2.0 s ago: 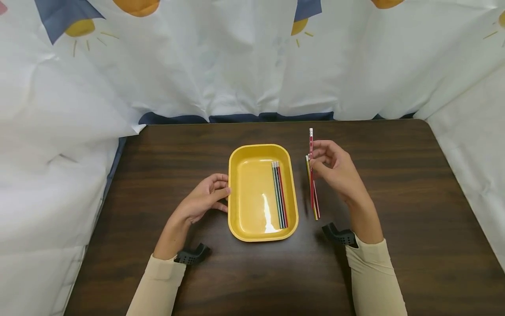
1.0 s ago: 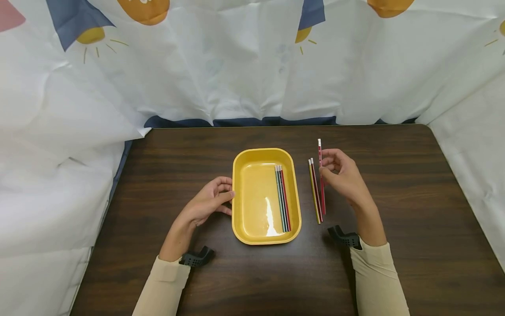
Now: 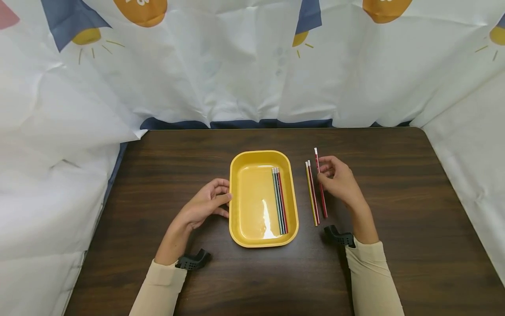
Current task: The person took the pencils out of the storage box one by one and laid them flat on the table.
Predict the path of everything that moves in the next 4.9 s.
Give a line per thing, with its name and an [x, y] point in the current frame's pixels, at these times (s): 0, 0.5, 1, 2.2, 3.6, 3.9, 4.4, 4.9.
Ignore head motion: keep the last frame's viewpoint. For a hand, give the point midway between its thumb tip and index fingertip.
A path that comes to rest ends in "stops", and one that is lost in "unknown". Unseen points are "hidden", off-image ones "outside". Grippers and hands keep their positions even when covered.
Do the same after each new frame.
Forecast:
right hand: [312, 168] [316, 169] [315, 172] [318, 167] [289, 166] [274, 167] [259, 170] [259, 180]

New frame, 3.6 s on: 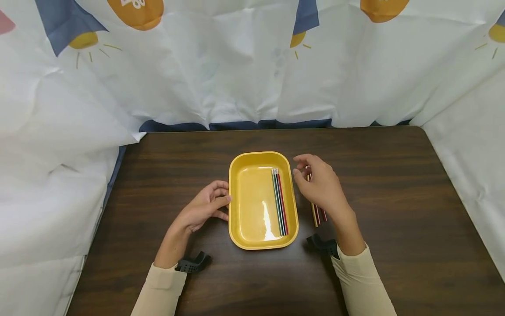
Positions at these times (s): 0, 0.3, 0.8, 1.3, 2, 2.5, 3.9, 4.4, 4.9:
teal green pencil: [276, 202] [276, 202] [276, 202] [276, 202] [269, 202] [262, 201] [264, 200] [265, 188] [275, 183]
right hand: [288, 167] [273, 169] [259, 171] [259, 181] [258, 189] [252, 184] [250, 191] [252, 179] [264, 172]

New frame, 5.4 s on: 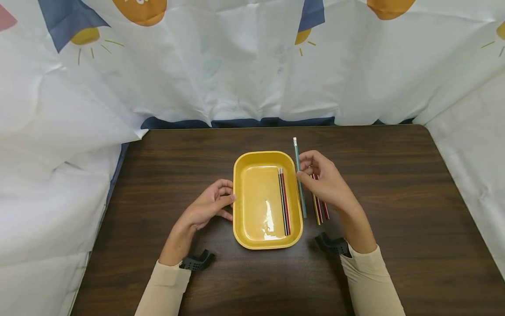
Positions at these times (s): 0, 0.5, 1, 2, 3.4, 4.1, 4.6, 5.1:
teal green pencil: [300, 177] [314, 177] [319, 177] [326, 180] [329, 184] stops
right hand: [292, 168] [306, 167] [312, 166] [318, 167] [321, 172] stops

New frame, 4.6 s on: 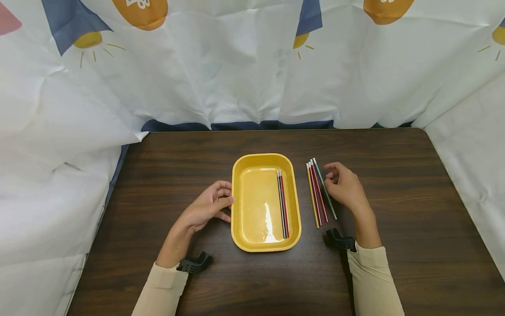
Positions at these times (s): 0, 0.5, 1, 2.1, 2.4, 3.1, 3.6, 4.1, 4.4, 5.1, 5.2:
right hand: [320, 175] [321, 174] [321, 173] [323, 172] [322, 172] [306, 168] [286, 167] [266, 171] [259, 175] [260, 183] [259, 182]

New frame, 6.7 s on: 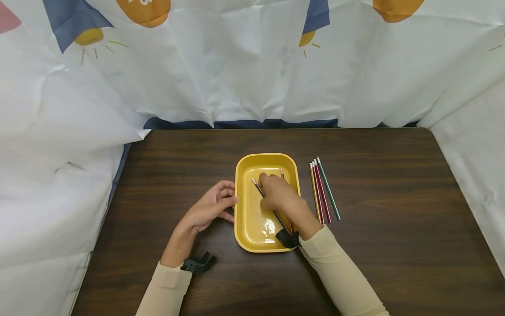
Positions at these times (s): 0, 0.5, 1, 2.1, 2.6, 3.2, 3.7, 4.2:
dark blue striped pencil: [271, 207] [269, 206] [268, 199] [287, 186] [311, 180] [324, 178] [330, 178] [331, 180]
right hand: [256, 197] [254, 193] [250, 185] [277, 170] [304, 164] [318, 160] [324, 160] [325, 162]

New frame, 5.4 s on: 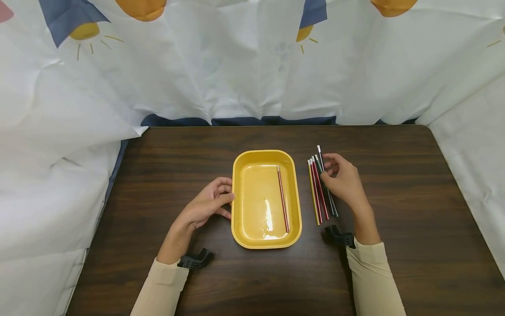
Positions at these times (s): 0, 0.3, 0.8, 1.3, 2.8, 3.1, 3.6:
right hand: [318, 165] [319, 165] [321, 165] [323, 163] [316, 163] [309, 162] [288, 160]

